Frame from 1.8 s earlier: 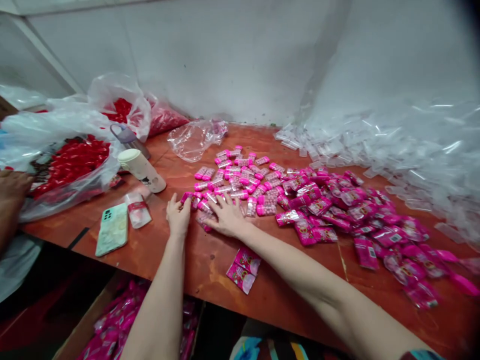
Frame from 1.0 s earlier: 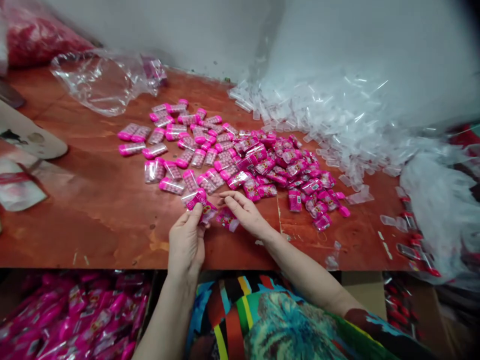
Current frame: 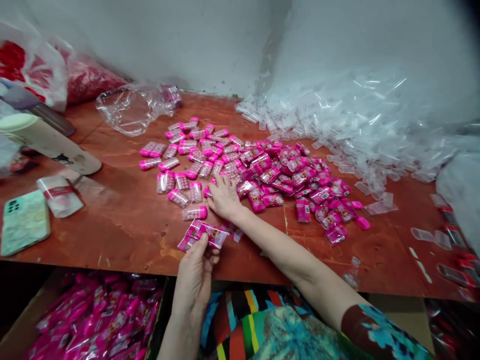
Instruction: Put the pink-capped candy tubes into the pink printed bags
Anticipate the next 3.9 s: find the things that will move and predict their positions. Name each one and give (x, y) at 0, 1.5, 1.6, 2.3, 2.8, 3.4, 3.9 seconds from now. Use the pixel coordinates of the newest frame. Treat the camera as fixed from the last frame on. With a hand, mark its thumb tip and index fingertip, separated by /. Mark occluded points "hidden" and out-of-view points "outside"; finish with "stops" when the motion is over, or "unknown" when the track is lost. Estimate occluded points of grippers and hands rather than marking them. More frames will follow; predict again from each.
pink printed bag: (212, 235) (235, 228) stops
pink-capped candy tube: (209, 192) (252, 238) (253, 238) (248, 243) stops
left hand: (215, 231)/(209, 237) (233, 225)/(232, 232) (233, 225)/(233, 233) (246, 230)/(242, 239) (249, 231)/(244, 254) (250, 234)/(249, 251) (249, 234)/(247, 247)
right hand: (209, 196)/(208, 188) (247, 240)/(248, 229) (248, 241)/(249, 229) (247, 244)/(247, 230) (249, 251)/(246, 233) (248, 249)/(244, 230) (245, 256)/(243, 233)

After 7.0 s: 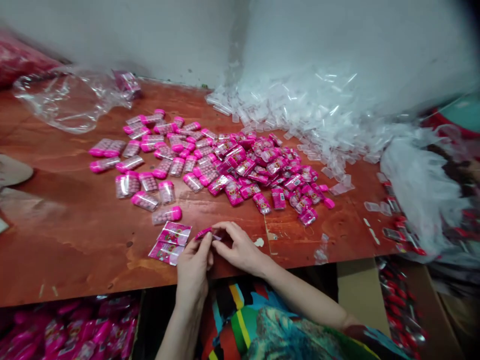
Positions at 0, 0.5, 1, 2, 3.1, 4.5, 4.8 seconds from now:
pink printed bag: (207, 234) (203, 229) (201, 241) (225, 244) (217, 241) (219, 241) (221, 241)
pink-capped candy tube: (193, 182) (193, 182) (187, 182) (240, 230) (241, 240) (239, 245) (237, 248)
left hand: (216, 232)/(211, 248) (214, 231)/(212, 255) (213, 236)/(211, 260) (233, 239)/(229, 251) (219, 231)/(217, 249) (217, 229)/(219, 252) (218, 230)/(221, 252)
right hand: (213, 240)/(212, 234) (212, 230)/(211, 227) (185, 187)/(184, 184) (228, 240)/(235, 227) (240, 238)/(234, 232) (237, 241)/(236, 231) (233, 246)/(232, 233)

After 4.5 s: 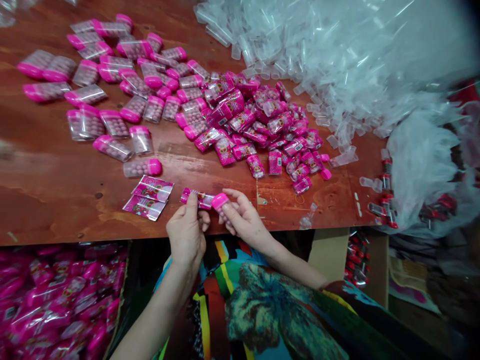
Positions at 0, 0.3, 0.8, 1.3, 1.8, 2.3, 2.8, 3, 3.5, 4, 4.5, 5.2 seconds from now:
pink printed bag: (197, 199) (199, 200) (198, 196) (196, 193) (194, 194) (195, 191) (197, 191) (194, 190) (206, 193) (212, 195) (246, 169) (246, 169)
pink-capped candy tube: (223, 206) (221, 208) (221, 202) (216, 205) (216, 203) (214, 201) (213, 202) (212, 205) (215, 200) hidden hidden hidden
pink-capped candy tube: (143, 168) (143, 168) (143, 168) (143, 168) (143, 168) (143, 168) (143, 168) (143, 168) (143, 168) (143, 168) (143, 168) (199, 167)
left hand: (198, 187)/(200, 212) (199, 188)/(202, 211) (218, 198)/(213, 216) (205, 190)/(209, 204) (216, 199)/(211, 218) (213, 198)/(214, 214) (210, 194)/(209, 213) (208, 194)/(210, 214) (222, 199)/(218, 216) (223, 196)/(217, 214) (208, 207)/(212, 208) (163, 194)/(167, 190)
right hand: (221, 202)/(221, 192) (216, 207)/(217, 194) (212, 211)/(211, 190) (211, 209)/(212, 189) (209, 212)/(211, 189) (208, 211)/(210, 187) (209, 211)/(208, 190) (213, 204)/(206, 191) (216, 197)/(213, 186) (216, 202)/(212, 190) (225, 175)/(222, 159) (191, 169)/(194, 164)

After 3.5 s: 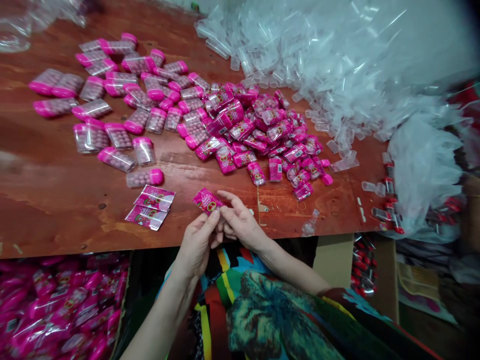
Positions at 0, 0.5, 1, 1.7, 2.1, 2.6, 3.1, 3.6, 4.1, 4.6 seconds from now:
pink printed bag: (208, 202) (214, 203) (248, 176) stops
pink printed bag: (157, 196) (157, 196) (157, 196) (157, 191) (165, 189) (171, 151) (183, 162) (209, 201) (206, 205) (207, 207)
pink-capped candy tube: (145, 178) (145, 178) (145, 178) (200, 176) (218, 194) (219, 189) (222, 187) (231, 196) stops
left hand: (224, 209)/(220, 225) (224, 206)/(219, 223) (210, 216)/(214, 216) (165, 203)/(170, 199) (166, 211)/(171, 193) (179, 196)/(182, 190) (177, 170)/(183, 172) (202, 215)/(208, 203) (212, 204)/(204, 222) (218, 207)/(209, 221)
right hand: (218, 206)/(214, 195) (218, 211)/(213, 198) (226, 184)/(223, 168) (193, 179)/(196, 173) (211, 189)/(214, 192) (201, 191)/(209, 186) (206, 189)/(213, 186) (213, 207)/(223, 199) (211, 208)/(221, 196) (212, 203)/(223, 195)

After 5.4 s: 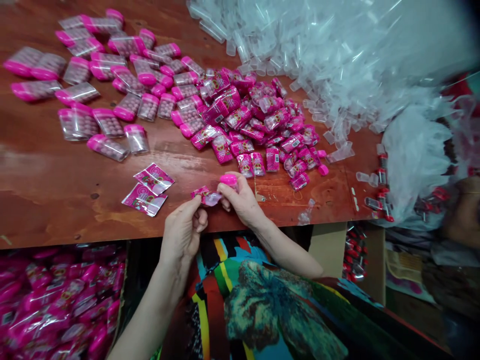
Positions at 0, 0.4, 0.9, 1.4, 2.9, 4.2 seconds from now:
pink printed bag: (205, 196) (197, 193) (201, 194) (196, 190) (212, 194) (213, 197)
pink-capped candy tube: (229, 183) (223, 196) (217, 199) (215, 203) (220, 200) hidden
left hand: (207, 195)/(202, 209) (199, 188)/(196, 207) (204, 190)/(206, 211) (213, 198)/(208, 208) (227, 202)/(220, 217) (213, 195)/(202, 190)
right hand: (218, 184)/(225, 178) (216, 194)/(217, 194) (212, 199)/(207, 192) (208, 213)/(209, 187) (221, 202)/(213, 189) (218, 204)/(213, 191)

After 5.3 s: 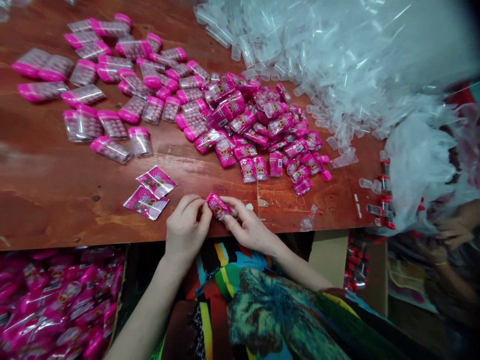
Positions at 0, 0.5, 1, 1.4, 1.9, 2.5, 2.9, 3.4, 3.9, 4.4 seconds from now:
pink printed bag: (219, 207) (219, 206) (219, 201) (217, 203) (229, 182) stops
pink printed bag: (157, 181) (157, 181) (157, 181) (157, 181) (157, 181) (152, 183) (137, 181) (143, 191) (186, 195) (199, 201)
pink-capped candy tube: (140, 141) (140, 141) (140, 141) (140, 141) (140, 141) (140, 141) (140, 141) (142, 141) (207, 186) (220, 193)
left hand: (208, 204)/(211, 209) (212, 199)/(209, 198) (222, 202)/(208, 186) (221, 202)/(210, 188) (216, 202)/(205, 185) (168, 209)/(170, 202) (148, 189)/(152, 202) (148, 184)/(146, 213) (198, 193)/(194, 209) (211, 197)/(206, 209)
right hand: (221, 218)/(216, 199) (229, 211)/(219, 200) (226, 212)/(221, 203) (222, 216)/(217, 210) (244, 195)/(246, 179) (164, 179)/(167, 181) (148, 196)/(158, 194) (136, 145)/(144, 137) (194, 198)/(200, 183) (203, 197)/(215, 189)

